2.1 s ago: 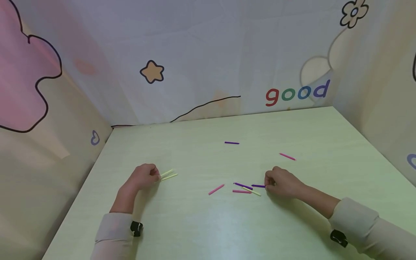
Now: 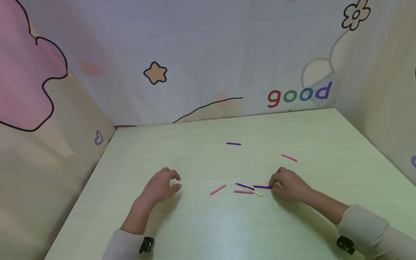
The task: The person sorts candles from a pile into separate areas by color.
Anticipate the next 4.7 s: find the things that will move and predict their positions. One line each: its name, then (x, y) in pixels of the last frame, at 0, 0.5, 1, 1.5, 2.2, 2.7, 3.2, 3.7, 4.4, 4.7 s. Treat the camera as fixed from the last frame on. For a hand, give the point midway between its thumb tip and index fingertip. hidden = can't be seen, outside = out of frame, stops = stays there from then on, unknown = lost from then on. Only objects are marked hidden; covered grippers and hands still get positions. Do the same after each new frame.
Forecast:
left hand: (184, 180) (194, 182) (206, 183) (215, 182) (226, 181) (235, 180) (239, 182) (237, 183) (234, 182) (234, 182)

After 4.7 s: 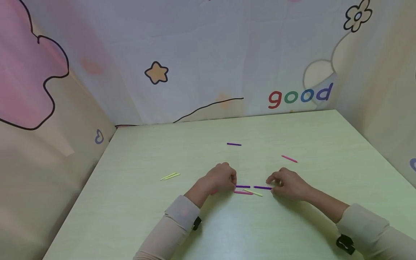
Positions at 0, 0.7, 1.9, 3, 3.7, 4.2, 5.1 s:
purple candle: (263, 188) (264, 182) (251, 157) (244, 147) stops
right hand: (269, 184) (272, 180) (259, 156) (251, 147) (246, 150) (251, 167) (256, 185)

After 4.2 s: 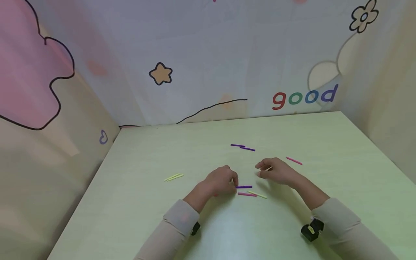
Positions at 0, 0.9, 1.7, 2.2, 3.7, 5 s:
pink candle: (248, 194) (248, 194) (248, 194) (247, 194) (252, 197) (268, 186)
right hand: (255, 168) (261, 186) (260, 193) (255, 193) (258, 192) (276, 184)

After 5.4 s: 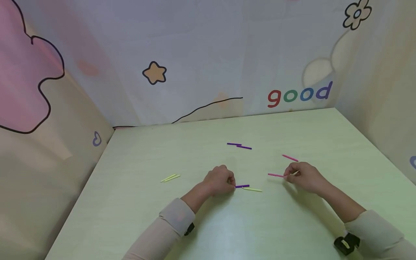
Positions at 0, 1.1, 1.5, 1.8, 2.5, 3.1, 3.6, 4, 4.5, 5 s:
purple candle: (241, 186) (241, 186) (241, 186) (241, 186) (241, 186) (240, 186) (240, 186) (241, 186) (241, 184) (240, 178)
pink candle: (277, 176) (293, 161) stops
right hand: (282, 175) (298, 161) (298, 163) (299, 161) (292, 167) (278, 176) (267, 181) (260, 186) stops

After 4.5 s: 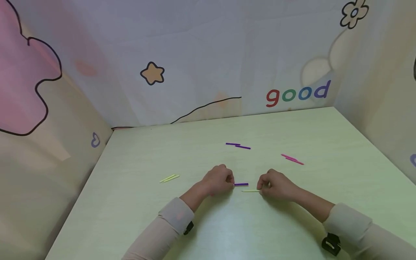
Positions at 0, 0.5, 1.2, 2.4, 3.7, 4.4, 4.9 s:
purple candle: (240, 184) (240, 178) (237, 164) (236, 149) stops
left hand: (233, 182) (232, 176) (231, 163) (230, 148) (235, 161) (236, 171) (237, 178)

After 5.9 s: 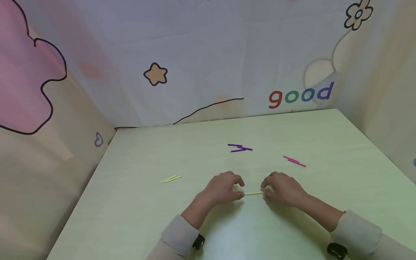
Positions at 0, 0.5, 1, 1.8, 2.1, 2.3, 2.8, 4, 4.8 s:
yellow candle: (254, 194) (253, 193) (253, 195) (247, 186) (236, 183) (227, 181) (211, 180) (182, 186) (171, 185)
left hand: (243, 187) (246, 191) (245, 191) (237, 183) (227, 180) (221, 180) (205, 178) (178, 183) (168, 184)
right hand: (262, 187) (268, 190) (268, 190) (265, 183) (258, 183) (254, 183) (242, 184) (226, 184) (227, 187)

